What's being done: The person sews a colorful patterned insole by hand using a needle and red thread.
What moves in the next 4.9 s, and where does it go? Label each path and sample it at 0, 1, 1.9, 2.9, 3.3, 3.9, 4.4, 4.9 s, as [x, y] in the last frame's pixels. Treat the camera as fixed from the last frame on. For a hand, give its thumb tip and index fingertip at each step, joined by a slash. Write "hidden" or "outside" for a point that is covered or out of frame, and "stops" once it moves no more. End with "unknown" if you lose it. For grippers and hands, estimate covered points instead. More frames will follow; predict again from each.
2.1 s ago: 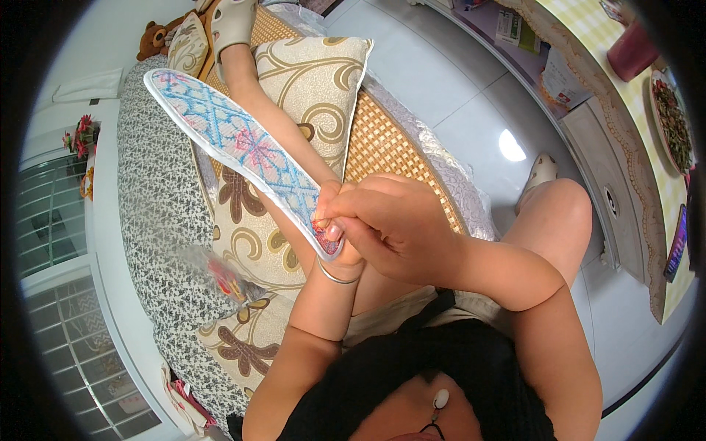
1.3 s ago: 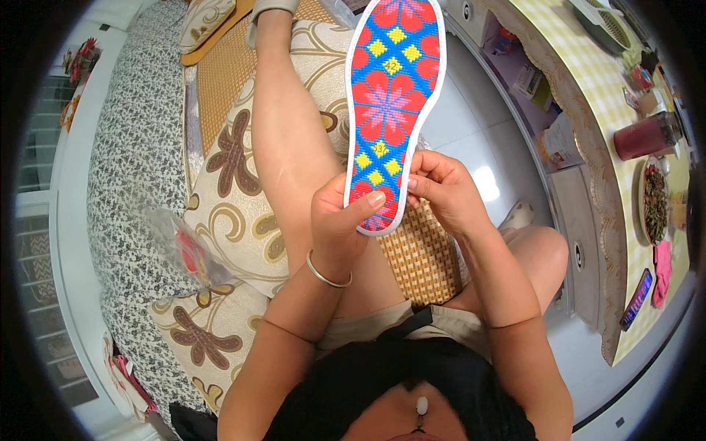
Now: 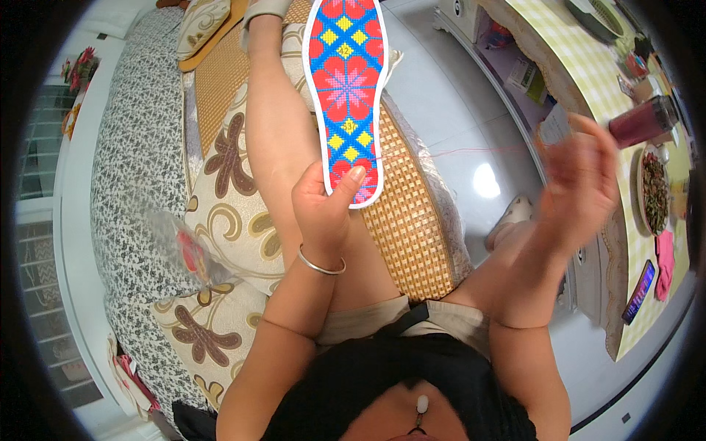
colorful embroidered insole: [346, 88] [357, 92] [360, 100] [272, 98] [307, 109] [301, 115] [302, 113] [333, 99]
needle with red thread: [543, 143] [389, 170] [380, 181] [555, 125] [433, 153] [351, 197] [351, 196] [370, 194]
left hand: [359, 167]/[356, 156] [370, 183]/[366, 166] [362, 179]/[365, 167] [318, 166]/[325, 142] [341, 189]/[334, 193] [346, 185]/[334, 205] [345, 189]/[335, 205] [353, 186]/[359, 188]
right hand: [580, 137]/[579, 119] [402, 184]/[405, 182] [398, 180]/[404, 169] [576, 115]/[577, 117] [442, 155]/[442, 152] [381, 204]/[373, 193] [379, 203]/[379, 201] [383, 194]/[382, 187]

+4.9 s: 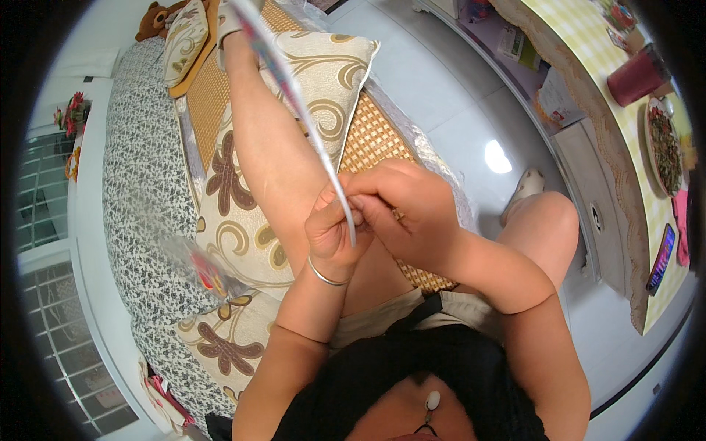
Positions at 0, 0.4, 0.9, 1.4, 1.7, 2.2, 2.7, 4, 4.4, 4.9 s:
colorful embroidered insole: [299, 108] [314, 103] [280, 102] [309, 98] [311, 101] [323, 104] [332, 102] [299, 127] [318, 132] [298, 113]
needle with red thread: [346, 197] [365, 158] [559, 98] [382, 156] [358, 171] [359, 174] [359, 172] [379, 169] [394, 146] [527, 101]
left hand: [334, 191]/[341, 192] [341, 186]/[350, 164] [314, 173]/[311, 165] [343, 177]/[341, 164] [343, 180]/[343, 167] [348, 186]/[344, 177] [352, 187]/[351, 185] [345, 185]/[337, 158] [362, 193]/[358, 159] [321, 187]/[329, 175]
right hand: [361, 195]/[357, 188] [375, 163]/[368, 152] [572, 98]/[571, 92] [405, 159]/[403, 149] [376, 180]/[372, 172] [377, 186]/[378, 184] [374, 181]/[376, 180] [378, 158]/[369, 162] [410, 133]/[404, 134] [561, 75]/[558, 66]

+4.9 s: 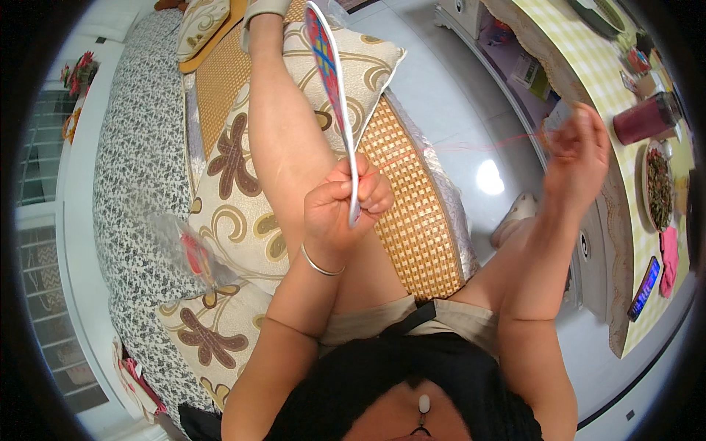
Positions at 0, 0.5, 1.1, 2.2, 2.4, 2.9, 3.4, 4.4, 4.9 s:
colorful embroidered insole: [339, 101] [331, 123] [325, 125] [314, 102] [352, 91] [346, 100] [345, 101] [381, 111] [354, 117]
needle with red thread: [547, 131] [370, 195] [367, 197] [552, 141] [616, 147] [393, 168] [391, 171] [390, 177] [407, 174]
left hand: [348, 179]/[358, 168] [351, 177]/[362, 186] [352, 183]/[363, 190] [346, 173]/[336, 161] [364, 173]/[356, 161] [367, 180]/[356, 166] [366, 181]/[356, 170] [381, 191]/[374, 182] [372, 179]/[367, 149]
right hand: [582, 114]/[580, 106] [387, 204]/[386, 193] [386, 205]/[384, 194] [581, 135]/[586, 125] [647, 158]/[651, 152] [406, 180]/[409, 175] [404, 184]/[405, 178] [395, 188]/[402, 185] [406, 173]/[396, 165]

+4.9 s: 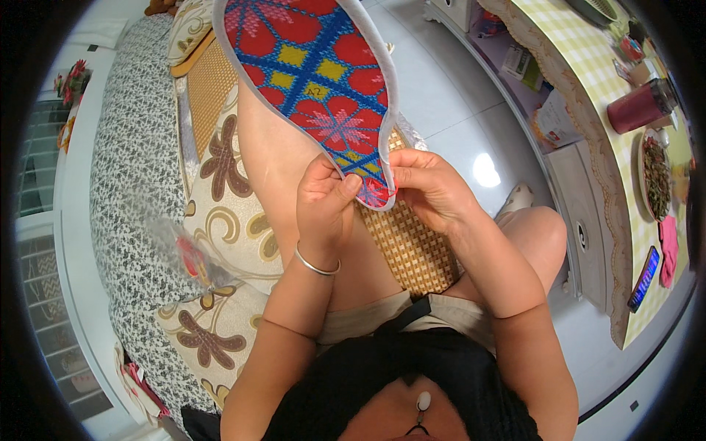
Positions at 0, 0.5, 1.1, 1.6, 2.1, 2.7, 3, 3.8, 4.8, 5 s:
colorful embroidered insole: [333, 117] [263, 175] [312, 122] [253, 123] [281, 115] [291, 113] [327, 98] [325, 103] stops
needle with red thread: [389, 171] [359, 165] [380, 173] [547, 104] [335, 192] [345, 191] [365, 183] [434, 160] [370, 171] [370, 173]
left hand: [355, 178]/[349, 148] [342, 182]/[340, 172] [355, 186]/[353, 162] [287, 160]/[308, 174] [329, 170]/[324, 182] [324, 188]/[337, 182] [347, 183]/[355, 169] [343, 175]/[336, 169] stops
right hand: [389, 169]/[379, 162] [391, 181]/[388, 183] [383, 173]/[380, 176] [579, 101]/[577, 100] [362, 201]/[360, 192] [365, 202]/[362, 187] [375, 185]/[371, 173] [445, 156]/[443, 149] [384, 181]/[384, 175] [385, 185]/[385, 179]

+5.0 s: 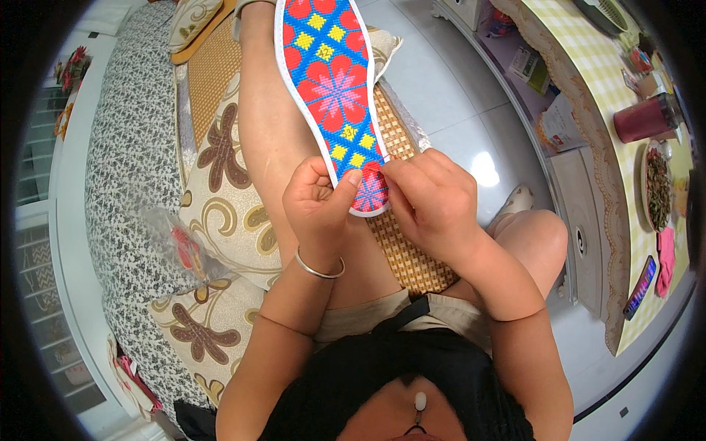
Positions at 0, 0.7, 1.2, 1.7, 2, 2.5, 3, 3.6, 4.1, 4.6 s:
colorful embroidered insole: [334, 93] [339, 94] [343, 95] [365, 103] [358, 98] [334, 114] [334, 84] [300, 101] [308, 98] [337, 95]
needle with red thread: [379, 169] [385, 171] [386, 171] [381, 174] [389, 172] [404, 169] [458, 144] [371, 172] [358, 186] [366, 185]
right hand: [394, 182]/[395, 175] [400, 184]/[404, 184] [400, 185]/[405, 184] [395, 188]/[401, 190] [398, 179]/[406, 185] [402, 164]/[395, 162] [488, 113]/[484, 112] [402, 173]/[396, 166] [373, 195]/[376, 182] [378, 186]/[378, 177]

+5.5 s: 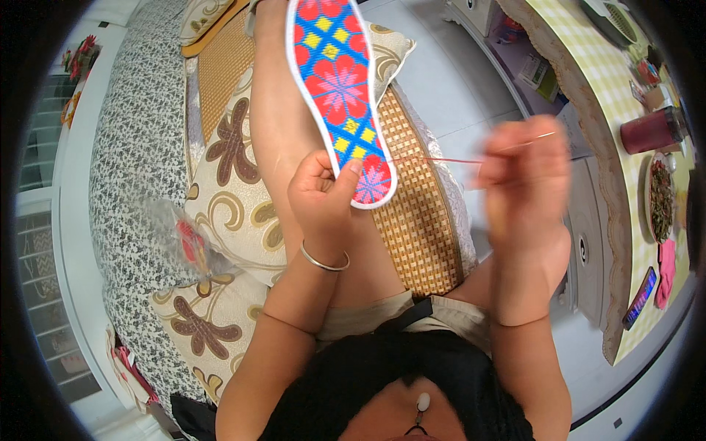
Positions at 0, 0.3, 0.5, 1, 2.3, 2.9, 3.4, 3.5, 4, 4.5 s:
colorful embroidered insole: [336, 88] [359, 81] [353, 89] [358, 89] [400, 95] [397, 103] [390, 111] [396, 106] [376, 86] [381, 82]
needle with red thread: [535, 139] [622, 150] [463, 142] [392, 167] [408, 181] [422, 171] [432, 165] [442, 147] [581, 130] [429, 155]
left hand: [356, 160]/[352, 157] [366, 162]/[363, 159] [368, 166]/[367, 162] [373, 167]/[372, 163] [383, 172]/[378, 175] [376, 169]/[380, 168] [381, 171]/[386, 169] [381, 171]/[387, 168] [361, 153]/[370, 151] [379, 160]/[383, 150]
right hand: [539, 147]/[536, 138] [642, 157]/[647, 146] [476, 156]/[479, 141] [412, 180]/[411, 174] [414, 187]/[425, 196] [405, 158]/[393, 163] [422, 145]/[415, 146] [445, 134]/[436, 134] [598, 127]/[599, 131] [431, 151]/[427, 151]

